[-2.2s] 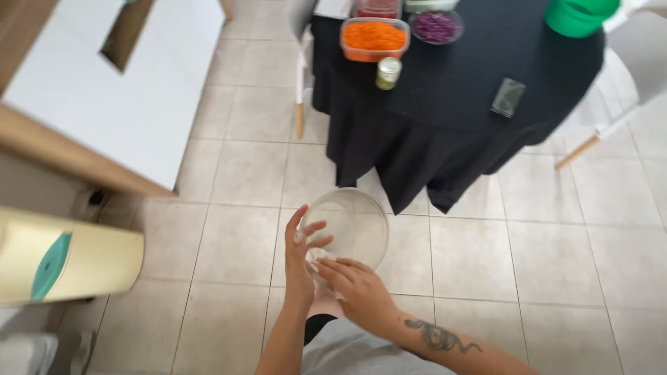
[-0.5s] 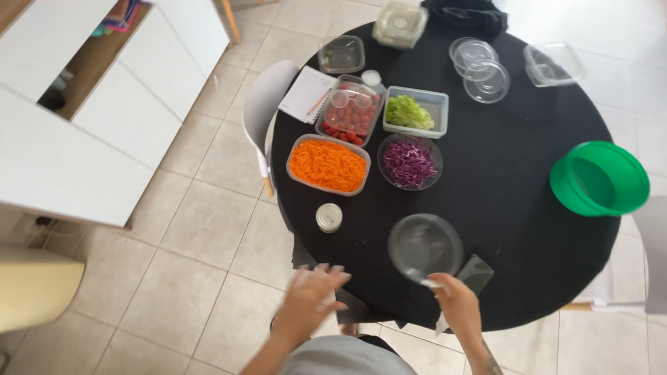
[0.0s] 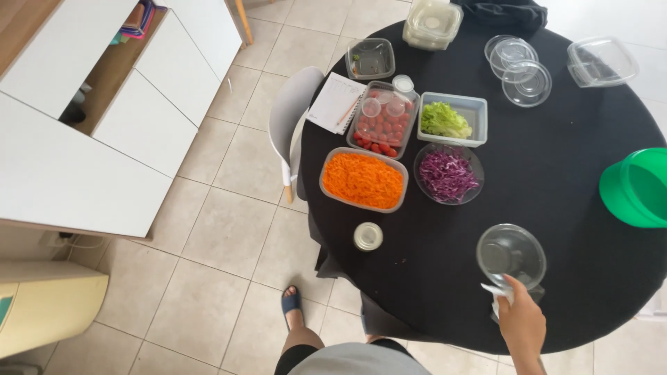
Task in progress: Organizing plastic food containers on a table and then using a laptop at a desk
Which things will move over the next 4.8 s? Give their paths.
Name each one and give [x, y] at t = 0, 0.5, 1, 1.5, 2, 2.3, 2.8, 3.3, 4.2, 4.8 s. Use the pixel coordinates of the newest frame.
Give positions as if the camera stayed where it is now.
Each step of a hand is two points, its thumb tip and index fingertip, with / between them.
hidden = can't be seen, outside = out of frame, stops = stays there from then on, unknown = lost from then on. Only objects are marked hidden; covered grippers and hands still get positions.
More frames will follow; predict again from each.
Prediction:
clear round plastic bowl: [511, 258] [495, 247] stops
white paper towel: [497, 297] [207, 218] [194, 115] [181, 69] [237, 7] outside [369, 2] [416, 9] outside outside
stack of clear square containers with white round label: [432, 24] [432, 24] [432, 24] [432, 24] [432, 24] [432, 24] [432, 24] [451, 3] outside outside
right hand: [498, 293]/[502, 274] [218, 222]/[217, 214] [208, 117]/[209, 113] [315, 83]/[330, 73] [318, 59]/[331, 61] outside [416, 4]/[418, 25] [424, 4]/[420, 19] outside outside

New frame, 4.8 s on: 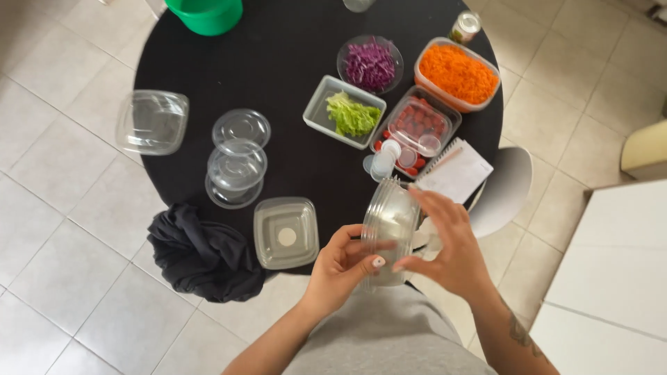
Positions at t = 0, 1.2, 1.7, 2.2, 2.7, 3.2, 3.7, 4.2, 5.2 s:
white paper towel: [425, 237] hidden hidden hidden hidden hidden hidden hidden [480, 256]
stack of clear square containers: [391, 231] [405, 251] [407, 253] [409, 252] [407, 256] [404, 254] [399, 250] [396, 253] [421, 218]
left hand: [380, 259]/[375, 237] [403, 284]/[396, 253] [404, 286]/[398, 261] [403, 284]/[396, 260] [395, 279]/[397, 257] [386, 275]/[388, 257] [374, 273]/[381, 257] [359, 274]/[364, 258] [309, 265]/[305, 248]
right hand: [392, 263]/[407, 191] [405, 261]/[402, 228] [410, 260]/[405, 231] [410, 264]/[408, 231] [424, 261]/[416, 231] [423, 264]/[395, 235] [411, 265]/[394, 223] [408, 265]/[390, 229] [459, 254]/[455, 232]

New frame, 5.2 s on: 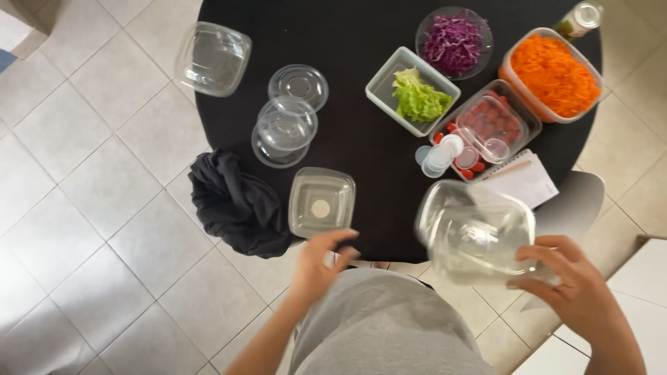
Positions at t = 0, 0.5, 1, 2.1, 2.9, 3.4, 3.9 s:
white paper towel: [539, 295] [405, 232] hidden [579, 368] [509, 350] [565, 342] outside
stack of clear square containers with white round label: [321, 204] [308, 202] [293, 202] [293, 190] [293, 190] [293, 190] hidden
stack of clear square containers: [477, 233] [381, 188] [372, 184] [372, 184] [372, 184] [372, 184] hidden
left hand: [348, 252]/[347, 233] [280, 205]/[273, 197] [267, 197]/[252, 183] [574, 364]/[564, 361] [493, 348]/[489, 333] [565, 352]/[559, 316] outside/[661, 323]
right hand: [514, 284]/[516, 260] [392, 220]/[402, 213] [405, 234]/[411, 217] [579, 372]/[585, 350] [525, 369]/[522, 360] [579, 365]/[581, 360] outside

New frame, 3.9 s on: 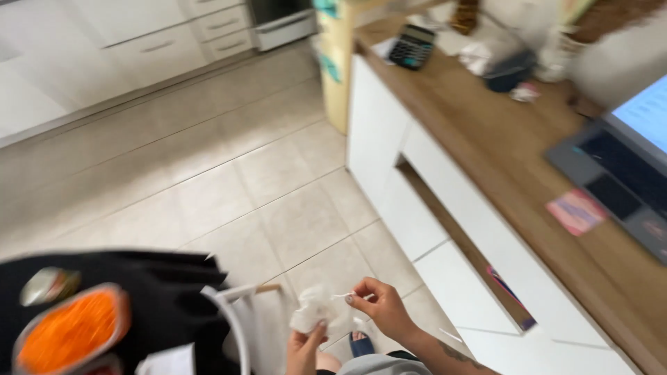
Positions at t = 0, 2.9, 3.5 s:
white paper towel: [314, 309] outside outside
left hand: [324, 324]/[319, 313] outside [16, 65]/[12, 68]
right hand: [346, 298]/[354, 301] outside outside

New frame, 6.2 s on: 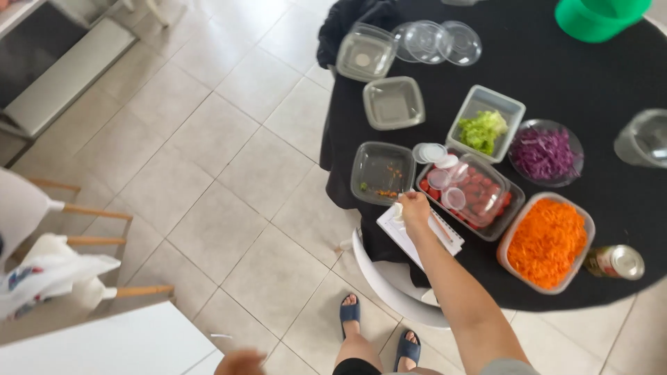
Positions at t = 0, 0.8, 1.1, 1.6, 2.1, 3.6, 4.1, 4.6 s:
white paper towel: [399, 214] outside outside outside outside outside outside outside
clear container with food scraps: [382, 173] outside hidden hidden hidden hidden outside outside
left hand: [245, 368]/[254, 350] outside outside outside outside outside outside outside
right hand: [402, 195]/[405, 197] outside outside outside outside outside outside outside

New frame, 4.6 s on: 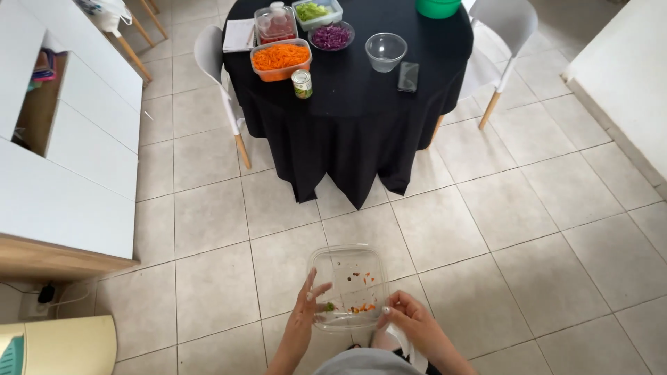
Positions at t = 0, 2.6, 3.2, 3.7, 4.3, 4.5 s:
left hand: [309, 293]/[312, 269] [163, 182]/[177, 181] [63, 96]/[73, 97] outside outside outside
right hand: [384, 308]/[386, 313] [168, 98]/[174, 102] [74, 27]/[76, 31] outside outside outside

